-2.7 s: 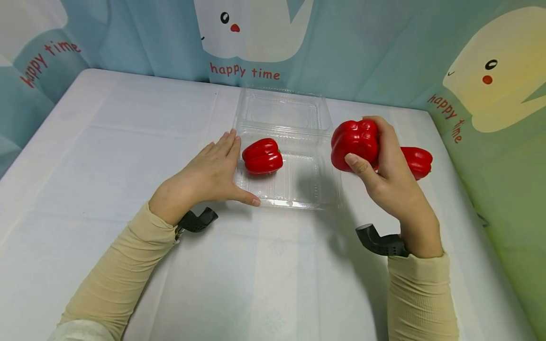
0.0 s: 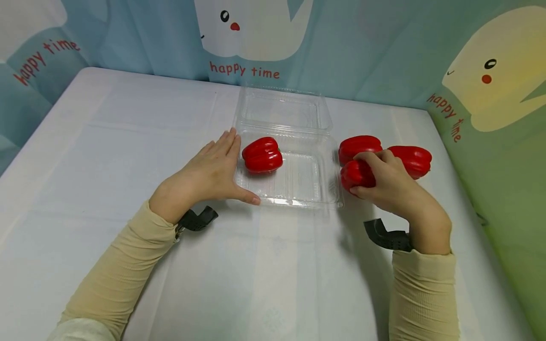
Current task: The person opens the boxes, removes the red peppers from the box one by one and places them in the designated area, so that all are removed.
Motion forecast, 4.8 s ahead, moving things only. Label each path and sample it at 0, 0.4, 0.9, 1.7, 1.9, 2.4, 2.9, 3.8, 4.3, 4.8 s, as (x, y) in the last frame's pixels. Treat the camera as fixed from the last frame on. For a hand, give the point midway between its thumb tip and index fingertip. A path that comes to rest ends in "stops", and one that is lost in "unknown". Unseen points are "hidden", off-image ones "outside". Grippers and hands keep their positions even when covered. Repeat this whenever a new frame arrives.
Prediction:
right hand: (364, 175) (362, 179) (362, 178) (366, 181) (365, 180) (354, 165) (321, 153) (276, 159) (270, 160) (272, 165)

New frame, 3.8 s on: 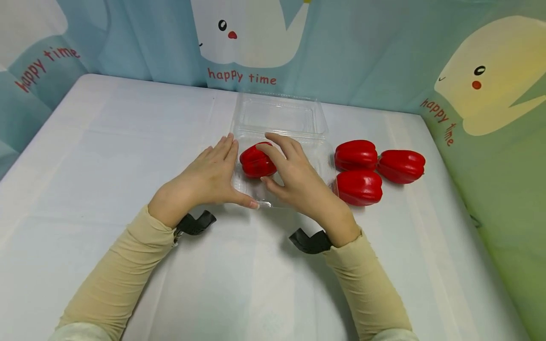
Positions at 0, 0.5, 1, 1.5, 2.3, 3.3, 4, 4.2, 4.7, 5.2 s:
small red bell pepper: (258, 161) (258, 162) (264, 165) (273, 170) (280, 170) (297, 160) (332, 160) (345, 160) (371, 161) (398, 168)
right hand: (272, 162) (267, 164) (269, 169) (276, 172) (282, 172) (296, 159) (331, 159) (344, 158) (371, 159) (404, 164)

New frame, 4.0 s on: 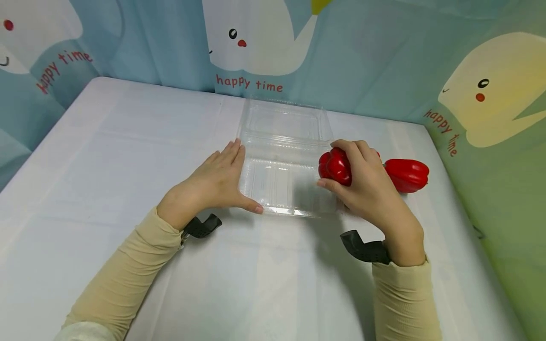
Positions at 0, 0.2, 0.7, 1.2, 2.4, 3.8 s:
small red bell pepper: (337, 167) (350, 167) (376, 168) (402, 176) (402, 189) hidden
right hand: (337, 165) (349, 165) (376, 167) (409, 172) (401, 193) (376, 162)

